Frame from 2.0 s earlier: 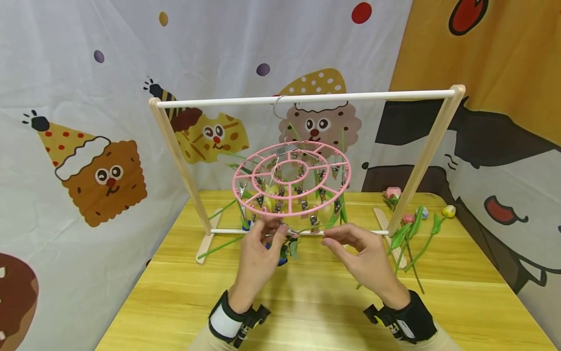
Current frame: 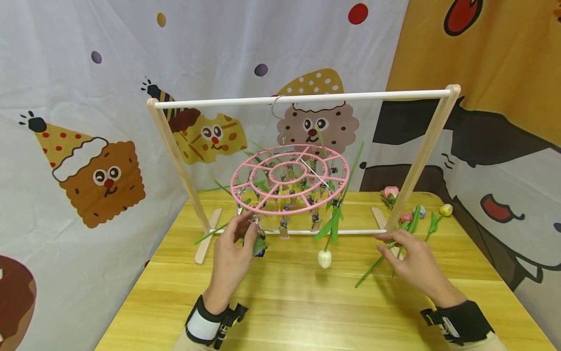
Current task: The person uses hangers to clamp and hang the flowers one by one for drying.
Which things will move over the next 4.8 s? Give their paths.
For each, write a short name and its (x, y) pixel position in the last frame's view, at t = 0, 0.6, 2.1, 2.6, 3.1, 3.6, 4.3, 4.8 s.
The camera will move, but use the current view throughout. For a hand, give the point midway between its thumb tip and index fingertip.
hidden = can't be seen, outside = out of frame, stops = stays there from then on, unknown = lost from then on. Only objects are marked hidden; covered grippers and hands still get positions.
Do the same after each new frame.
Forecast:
blue rose: (260, 244) (245, 224) stops
pink tulip: (391, 245) (390, 242) (398, 231) (396, 225) (393, 221) (399, 224) (380, 226) (368, 225)
left hand: (258, 220) (246, 240) (302, 272) (320, 256) (318, 239) (307, 225) (288, 221) (288, 235)
right hand: (382, 246) (382, 263) (380, 239) (381, 233) (383, 224) (388, 221) (384, 217) (375, 221)

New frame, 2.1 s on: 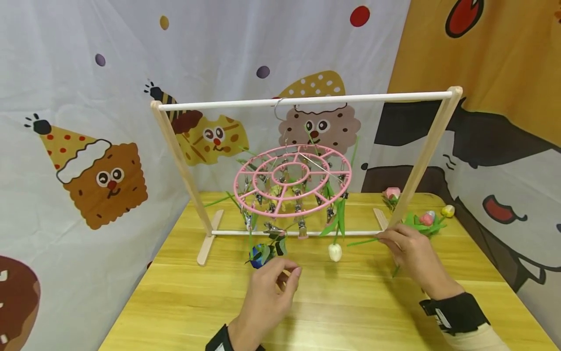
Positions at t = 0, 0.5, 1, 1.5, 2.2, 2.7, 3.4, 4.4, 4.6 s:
pink tulip: (401, 232) (400, 226) (397, 223) (402, 226) (383, 228) (371, 228) (342, 233) (316, 235) (315, 235)
left hand: (304, 273) (322, 257) (321, 240) (310, 226) (291, 222) (291, 236) (286, 229) (294, 229) (294, 229)
right hand: (383, 240) (383, 234) (385, 225) (390, 222) (386, 218) (377, 223) (354, 227) (334, 232) (332, 232)

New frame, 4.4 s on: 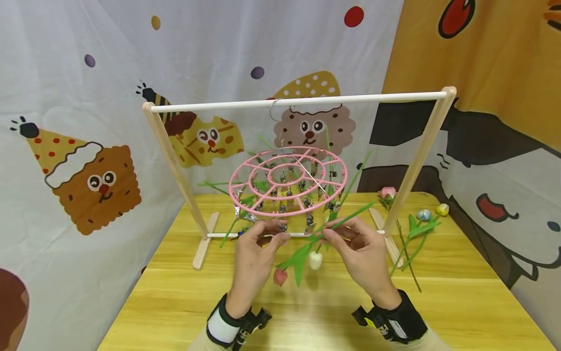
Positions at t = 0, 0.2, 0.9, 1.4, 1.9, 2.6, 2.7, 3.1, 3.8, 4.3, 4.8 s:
pink tulip: (316, 240) (314, 239) (307, 239) (301, 236) (302, 239) (298, 238) (297, 238) (288, 242) (271, 235) (266, 235) (271, 242)
left hand: (291, 231) (291, 231) (288, 234) (290, 233) (292, 229) (286, 229) (285, 230) (279, 230) (264, 226) (255, 231) (253, 252)
right hand: (331, 233) (329, 233) (322, 237) (317, 239) (317, 241) (316, 243) (318, 243) (331, 244) (368, 242) (412, 248) (414, 266)

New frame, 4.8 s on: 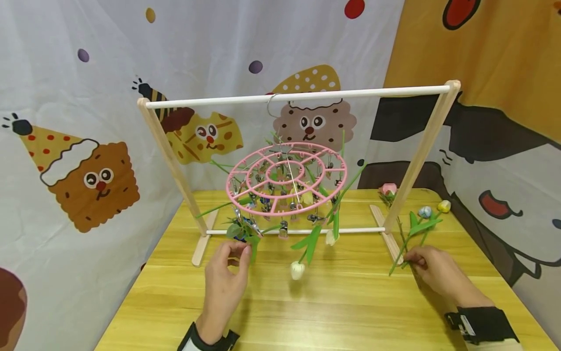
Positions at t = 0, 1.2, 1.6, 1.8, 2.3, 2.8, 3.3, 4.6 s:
light blue tulip: (414, 230) (420, 233) (420, 228) (419, 229) (408, 235) (396, 246) (370, 250) (316, 257)
left hand: (251, 250) (310, 272) (323, 271) (329, 270) (332, 260) (318, 245) (306, 241) (300, 228)
right hand: (414, 264) (398, 255) (396, 243) (393, 236) (388, 234) (381, 230) (373, 223) (339, 237)

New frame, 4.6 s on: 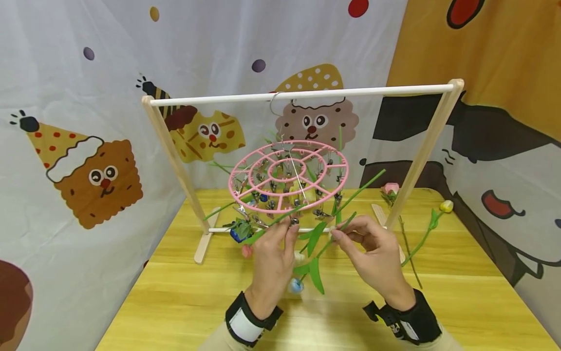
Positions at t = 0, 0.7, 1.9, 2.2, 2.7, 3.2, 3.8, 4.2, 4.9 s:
light blue tulip: (320, 253) (306, 238) (305, 235) (302, 235) (299, 233) (292, 235) (291, 238) (284, 242) (267, 243)
left hand: (302, 226) (293, 223) (282, 228) (284, 229) (288, 224) (285, 223) (284, 225) (279, 224) (267, 220)
right hand: (341, 235) (329, 229) (322, 231) (322, 230) (321, 228) (316, 233) (333, 240) (352, 243) (382, 238)

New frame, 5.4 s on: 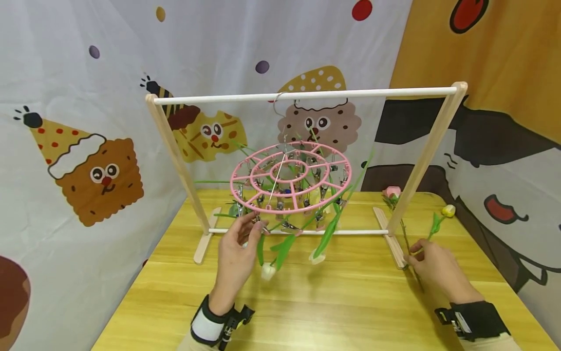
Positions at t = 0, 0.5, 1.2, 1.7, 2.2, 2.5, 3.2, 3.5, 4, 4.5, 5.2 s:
yellow tulip: (431, 235) (431, 235) (423, 233) (424, 236) (433, 231) (426, 227) (420, 220) (419, 219) (416, 216) (413, 222) (393, 232)
left hand: (262, 219) (254, 229) (281, 260) (308, 270) (323, 262) (332, 250) (335, 234) (332, 232) (329, 231) (325, 231) (317, 227)
right hand: (414, 256) (416, 259) (415, 264) (417, 260) (419, 239) (413, 234) (416, 221) (415, 214) (407, 210) (415, 211) (413, 208)

